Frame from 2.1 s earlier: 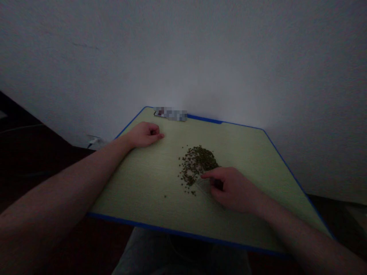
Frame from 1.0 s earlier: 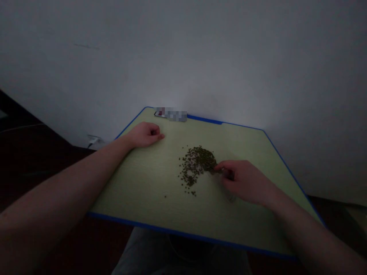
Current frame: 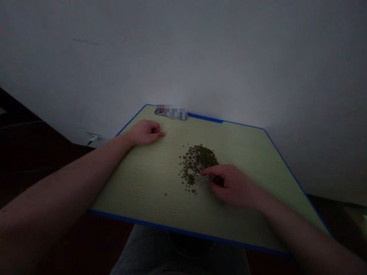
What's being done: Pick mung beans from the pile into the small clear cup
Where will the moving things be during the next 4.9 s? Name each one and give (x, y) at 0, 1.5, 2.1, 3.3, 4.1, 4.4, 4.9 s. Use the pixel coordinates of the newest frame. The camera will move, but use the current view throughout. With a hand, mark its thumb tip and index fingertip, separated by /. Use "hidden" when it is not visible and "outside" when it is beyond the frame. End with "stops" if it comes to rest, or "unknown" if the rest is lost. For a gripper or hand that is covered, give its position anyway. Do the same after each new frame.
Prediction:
small clear plastic scraper: (203, 182) (195, 181) (171, 185) (192, 197) (160, 213) (185, 214) (198, 219)
small cluster of mung beans: (190, 185) (190, 187) (182, 193) (189, 221) (189, 221) (193, 224) (196, 230)
right hand: (215, 185)/(200, 177) (205, 181)/(189, 175) (180, 180)/(164, 179) (202, 198)/(188, 191) (168, 200)/(152, 213) (191, 204)/(176, 211) (207, 216)/(192, 213)

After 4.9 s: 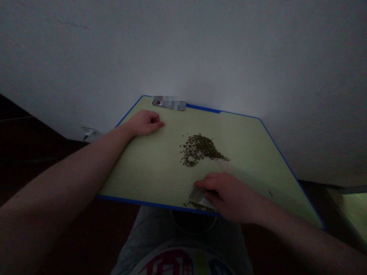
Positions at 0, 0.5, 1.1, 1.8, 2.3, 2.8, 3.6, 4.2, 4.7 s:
small clear plastic scraper: (199, 196) (199, 200) (183, 188) (186, 198) (191, 200) (185, 187) (184, 198) (203, 202) (206, 179)
small cluster of mung beans: (198, 205) (194, 207) (193, 206) (189, 207) hidden hidden hidden hidden hidden
right hand: (207, 193)/(194, 192) (210, 201)/(196, 195) (192, 185)/(178, 181) (194, 196)/(180, 194) (200, 199)/(186, 193) (195, 185)/(182, 182) (192, 198)/(179, 196) (214, 204)/(199, 198) (219, 187)/(207, 181)

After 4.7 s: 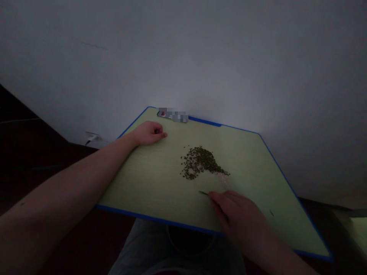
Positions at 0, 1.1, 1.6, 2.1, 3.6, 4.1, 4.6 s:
small clear plastic scraper: (206, 195) (200, 182) (218, 182) (204, 178) (211, 177) (209, 178) (207, 177)
right hand: (218, 204)/(206, 196) (202, 196)/(193, 183) (223, 199)/(210, 185) (206, 192)/(196, 180) (212, 183)/(202, 176) (214, 186)/(203, 179) (209, 189)/(199, 180)

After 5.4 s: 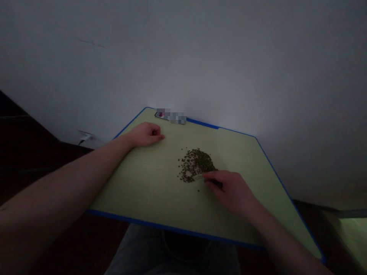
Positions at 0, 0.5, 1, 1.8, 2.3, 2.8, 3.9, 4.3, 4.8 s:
small clear plastic scraper: (200, 180) (202, 178) (203, 181) (198, 174) (199, 181) (198, 179) (200, 172) (200, 175) (198, 178)
right hand: (210, 181)/(201, 177) (211, 178)/(203, 173) (212, 183)/(205, 177) (207, 174)/(198, 171) (210, 181)/(201, 177) (208, 180)/(199, 175) (208, 174)/(201, 169) (209, 176)/(201, 172) (209, 178)/(200, 175)

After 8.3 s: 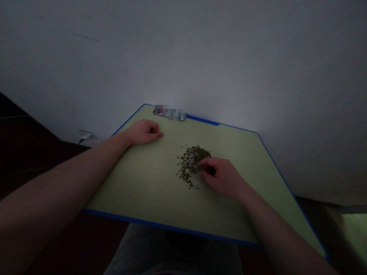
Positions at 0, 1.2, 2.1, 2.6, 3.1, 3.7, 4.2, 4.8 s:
small clear plastic scraper: (196, 171) (194, 176) (194, 176) (193, 175) (193, 176) (192, 176) (192, 177) (189, 180)
right hand: (205, 173)/(197, 168) (206, 177)/(197, 172) (204, 177)/(195, 173) (203, 176)/(194, 171) (203, 177)/(194, 171) (203, 177)/(194, 173) (203, 177)/(194, 174) (197, 179)/(188, 173)

